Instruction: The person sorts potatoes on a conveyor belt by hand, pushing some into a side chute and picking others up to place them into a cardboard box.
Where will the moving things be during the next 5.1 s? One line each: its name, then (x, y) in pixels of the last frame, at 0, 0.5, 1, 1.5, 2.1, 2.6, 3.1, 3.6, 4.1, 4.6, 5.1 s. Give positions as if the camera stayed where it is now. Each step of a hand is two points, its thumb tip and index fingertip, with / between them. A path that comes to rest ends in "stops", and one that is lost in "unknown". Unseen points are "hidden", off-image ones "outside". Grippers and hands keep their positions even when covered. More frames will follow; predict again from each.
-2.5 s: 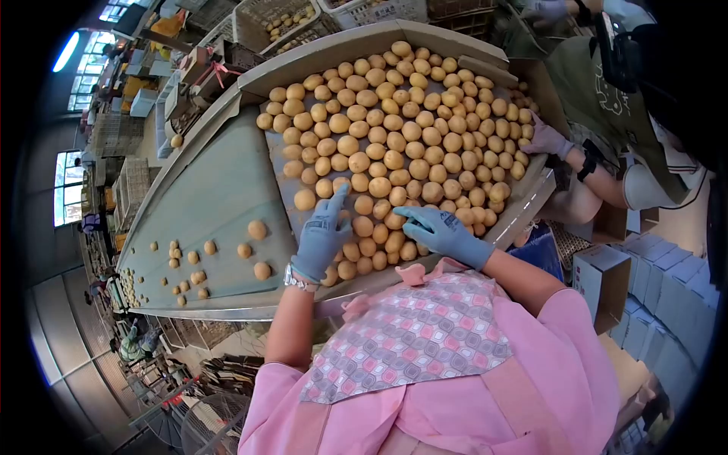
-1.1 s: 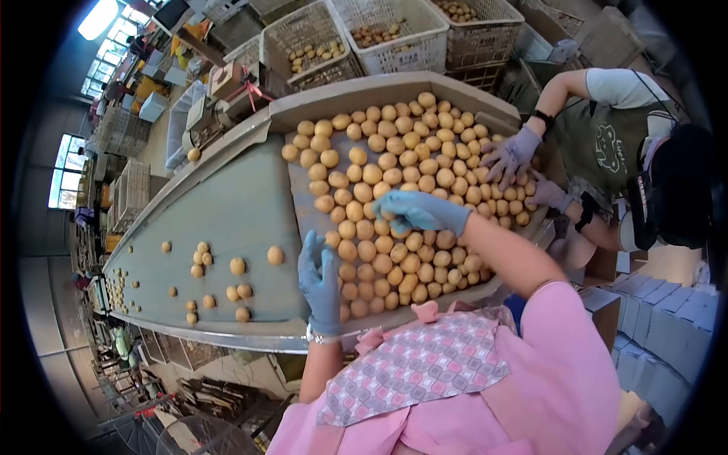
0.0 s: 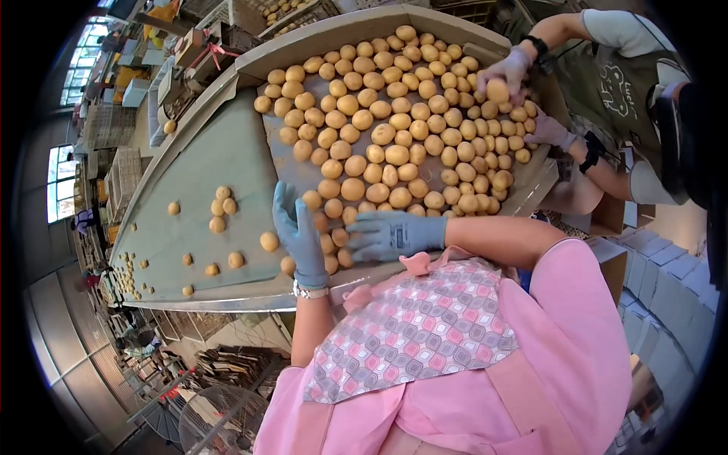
cardboard box of potatoes: (546, 100) (546, 100) (546, 100) (546, 100) (546, 100) (546, 100) (546, 100) (546, 100) (546, 100) (542, 121) (538, 184)
left hand: (300, 203)/(281, 184) (327, 206)/(325, 194) (301, 204)/(289, 186) (284, 209)/(262, 195) (336, 209)/(328, 196) (366, 148)/(358, 118) (409, 188)/(414, 151) (317, 135)/(336, 119) (405, 233)/(411, 218) (446, 271)/(451, 245) (444, 279)/(447, 251)
right hand: (369, 249)/(344, 238) (431, 218)/(418, 207) (395, 184)/(387, 149) (418, 180)/(409, 151) (428, 224)/(418, 209) (454, 214)/(454, 207) (453, 214)/(448, 201) (506, 146)/(485, 137) (431, 190)/(423, 166) (536, 160)/(531, 159) (513, 232)/(511, 232)

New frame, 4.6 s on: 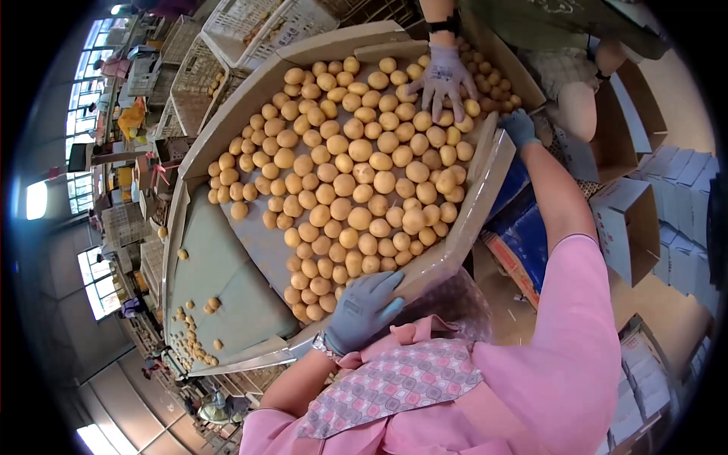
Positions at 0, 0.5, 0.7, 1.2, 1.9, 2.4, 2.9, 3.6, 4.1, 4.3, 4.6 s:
cardboard box of potatoes: (494, 80) (510, 153) (527, 199) (560, 312) (502, 352) hidden hidden hidden hidden hidden hidden
yellow potato: hidden hidden hidden hidden hidden hidden hidden (363, 108) (317, 98) hidden hidden
left hand: (401, 303)/(401, 274) (403, 310)/(401, 279) (401, 310)/(401, 283) (403, 314)/(399, 286) (262, 342)/(242, 333) (251, 347)/(236, 340) (248, 352)/(235, 344) (243, 363)/(231, 354) stops
right hand: (506, 124)/(502, 125) (506, 214)/(505, 215) (563, 260)/(562, 261) (516, 300)/(512, 294) (413, 276)/(416, 270) (405, 285)/(400, 275) (408, 280)/(403, 267) (370, 117)/(371, 95) (320, 90)/(322, 96) (219, 106)/(207, 94) (267, 242)/(271, 247)

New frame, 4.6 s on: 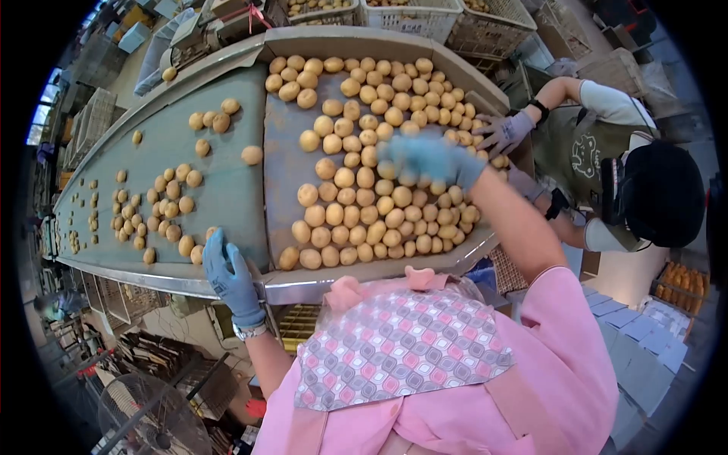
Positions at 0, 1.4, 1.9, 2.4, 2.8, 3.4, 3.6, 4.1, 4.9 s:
left hand: (230, 248)/(220, 232) (202, 257)/(193, 242) (205, 255)/(198, 240) (204, 253)/(197, 238) (204, 254)/(195, 236) (199, 257)/(188, 240) (200, 258)/(187, 241) (191, 261)/(178, 245) (179, 262)/(168, 246)
right hand: (394, 154)/(383, 160) (398, 174)/(392, 175) (366, 169)/(359, 158) (361, 200)/(360, 189) (342, 164)/(340, 120) (323, 257)/(304, 227) (329, 214)/(322, 176) (359, 266)/(342, 236) (377, 214)/(372, 184)

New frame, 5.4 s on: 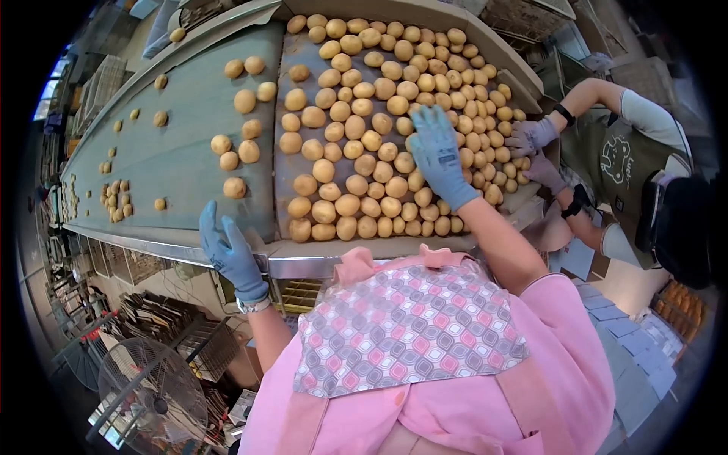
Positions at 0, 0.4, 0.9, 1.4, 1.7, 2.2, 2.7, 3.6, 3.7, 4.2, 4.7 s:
yellow potato: hidden (366, 136) (393, 156) hidden hidden hidden hidden hidden hidden hidden hidden
yellow potato: hidden hidden hidden (333, 95) (350, 88) (354, 17) hidden hidden hidden hidden hidden
left hand: (226, 219)/(214, 204) (217, 222)/(207, 206) (210, 224)/(201, 208) (207, 225)/(197, 209) (205, 229)/(196, 213) (198, 233)/(190, 216) (191, 236)/(184, 219) (175, 238)/(169, 222) (169, 239)/(163, 223) (158, 241)/(152, 226) (158, 242)/(153, 227)
right hand: (408, 138)/(405, 115) (365, 146)/(367, 116) (393, 173)/(400, 122) (341, 189)/(331, 180) (357, 99)/(351, 90) (372, 29)/(360, 22) (294, 52)/(294, 53) (277, 231)/(263, 226) (269, 180)/(253, 170) (335, 45)/(333, 30) (261, 217)/(235, 200)

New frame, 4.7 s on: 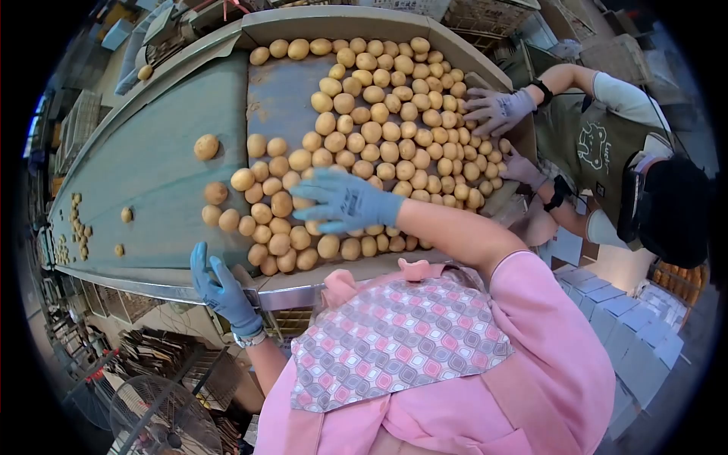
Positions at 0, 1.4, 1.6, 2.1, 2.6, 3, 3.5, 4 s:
yellow potato: hidden (354, 77) (350, 175) hidden hidden hidden hidden hidden
left hand: (213, 260)/(204, 246) (249, 229)/(239, 203) (262, 223)/(249, 188) (218, 217)/(201, 187) (177, 255)/(162, 233) (195, 259)/(185, 238) (187, 260)/(176, 240) (250, 268)/(253, 248)
right hand: (318, 227)/(295, 213) (337, 87)/(341, 78) (358, 157)/(354, 154) (311, 235)/(288, 217) (401, 161)/(399, 149) (402, 145)/(416, 131) (396, 31)/(385, 15) (317, 217)/(306, 201)

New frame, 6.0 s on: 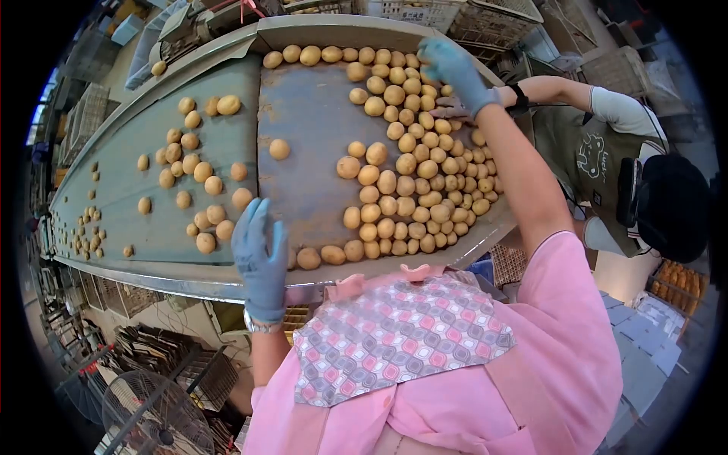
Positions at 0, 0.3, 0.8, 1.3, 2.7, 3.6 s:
left hand: (279, 227)/(266, 203) (244, 254)/(232, 237) (221, 258)/(197, 238) (209, 261)/(190, 240) (176, 272)/(166, 256) (164, 274)/(155, 258)
right hand: (428, 63)/(419, 55) (370, 122)/(375, 112) (320, 156)/(314, 150) (311, 207)/(301, 198) (351, 124)/(345, 110) (286, 126)/(280, 118)

